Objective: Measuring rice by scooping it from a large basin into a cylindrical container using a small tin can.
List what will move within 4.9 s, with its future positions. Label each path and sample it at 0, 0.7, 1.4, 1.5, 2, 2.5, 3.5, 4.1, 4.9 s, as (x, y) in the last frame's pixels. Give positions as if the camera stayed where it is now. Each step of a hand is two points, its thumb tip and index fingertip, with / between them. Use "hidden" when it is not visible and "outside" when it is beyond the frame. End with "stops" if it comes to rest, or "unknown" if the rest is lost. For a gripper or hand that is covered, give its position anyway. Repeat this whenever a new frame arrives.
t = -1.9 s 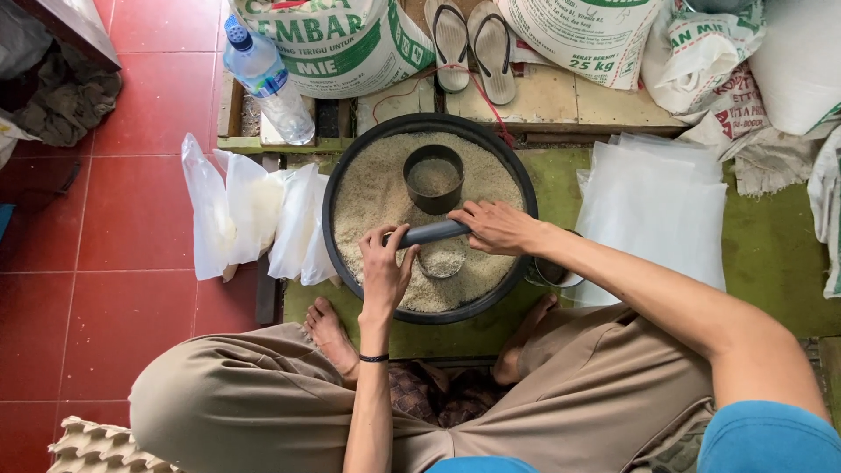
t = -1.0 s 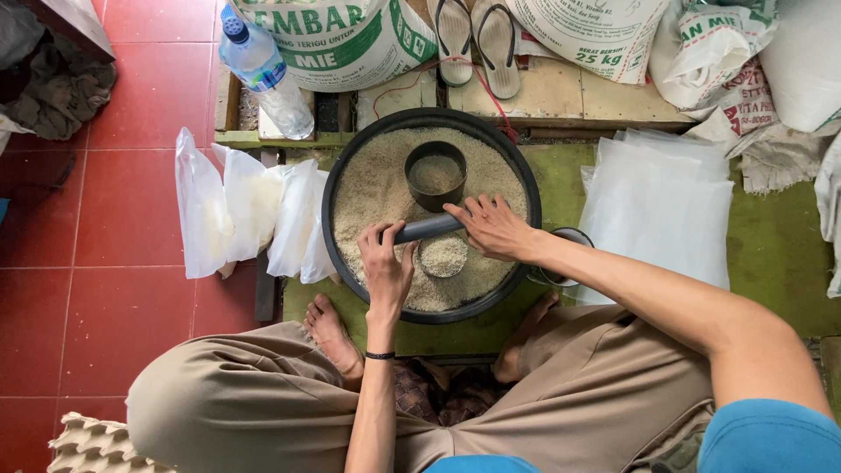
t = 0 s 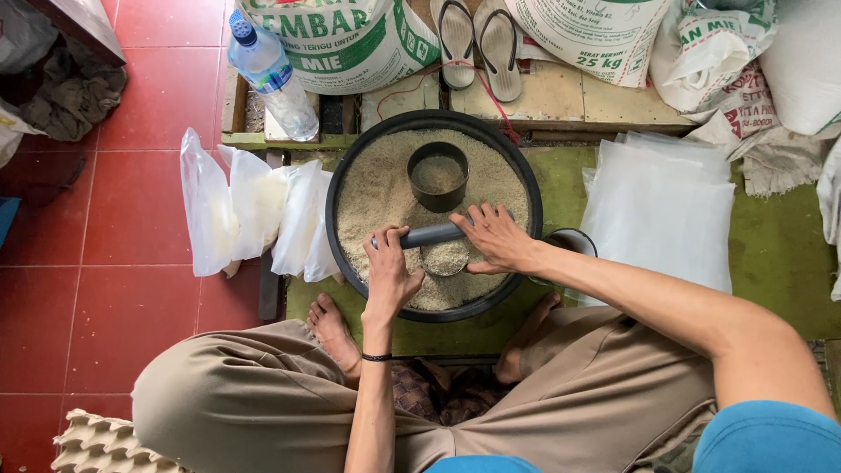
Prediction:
dark gray plastic pipe: (438, 233) (439, 235) (439, 236) (439, 236) (440, 236) (441, 238) (443, 244) stops
left hand: (417, 272)/(406, 235) (444, 288)/(413, 227) (448, 287)/(414, 232) (447, 286)/(414, 233) (447, 286)/(415, 232) (445, 286)/(416, 234) stops
right hand: (472, 268)/(455, 213) (471, 270)/(455, 214) (471, 270)/(463, 217) (471, 269)/(464, 219) (469, 271)/(470, 227) (472, 267)/(469, 230) (474, 271)/(474, 238) stops

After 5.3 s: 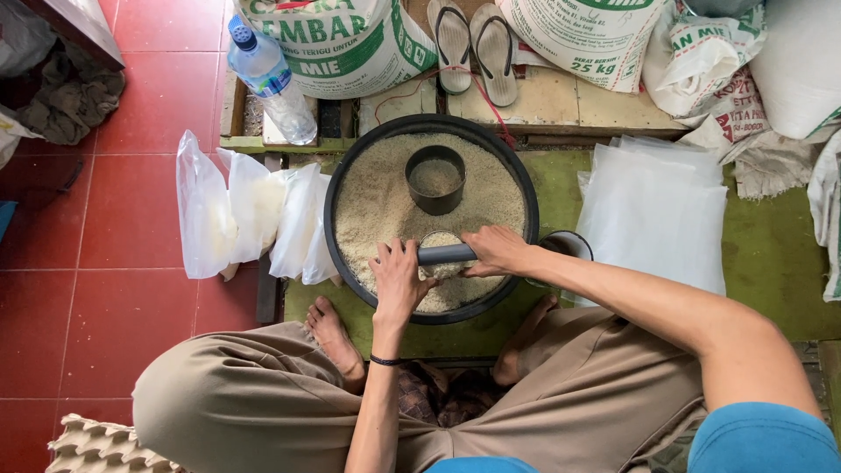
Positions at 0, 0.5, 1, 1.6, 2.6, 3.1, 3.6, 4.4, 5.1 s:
dark gray plastic pipe: (443, 254) (444, 255) (445, 257) (447, 262) (449, 272) (453, 249) (387, 215) stops
small tin can: (440, 256) (440, 256) (440, 256) (440, 256) (440, 256) (440, 256) (440, 256) (450, 244) (475, 183)
left hand: (436, 287)/(414, 251) (436, 288)/(418, 246) (437, 288)/(419, 246) (436, 288)/(419, 247) (433, 289)/(419, 244) (422, 286)/(413, 258) (403, 248)/(384, 237) (423, 245)/(429, 235) (415, 140)/(430, 151)
right hand: (465, 274)/(470, 251) (464, 277)/(473, 252) (459, 280)/(473, 252) (459, 280)/(473, 253) (467, 282)/(476, 256) (495, 241)/(496, 223) (468, 234)/(481, 228) (458, 257)/(465, 262) (467, 130)/(463, 141)

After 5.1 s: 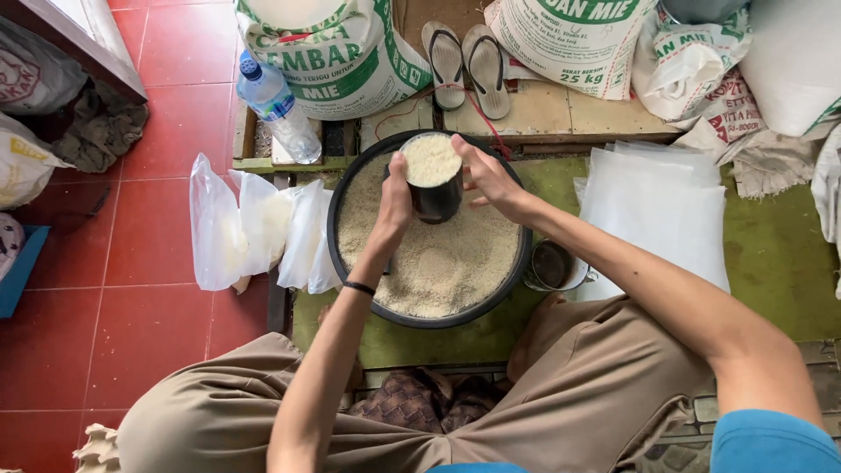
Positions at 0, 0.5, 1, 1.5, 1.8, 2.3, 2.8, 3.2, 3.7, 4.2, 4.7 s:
small tin can: (432, 171) (436, 144) (469, 139) (457, 146) (454, 144) (448, 146) (444, 148) stops
left hand: (403, 147)/(421, 158) (417, 130)/(407, 133) (390, 236)/(381, 220) (388, 211)/(379, 195) (384, 218)/(375, 202) (381, 218)/(374, 203) stops
right hand: (448, 135)/(451, 148) (439, 97)/(423, 120) (471, 101)/(477, 118) (462, 123)/(468, 127) (460, 122)/(464, 124) (449, 125)/(455, 123) (442, 128)/(452, 121) (439, 127)/(450, 120) (435, 131)/(447, 121) stops

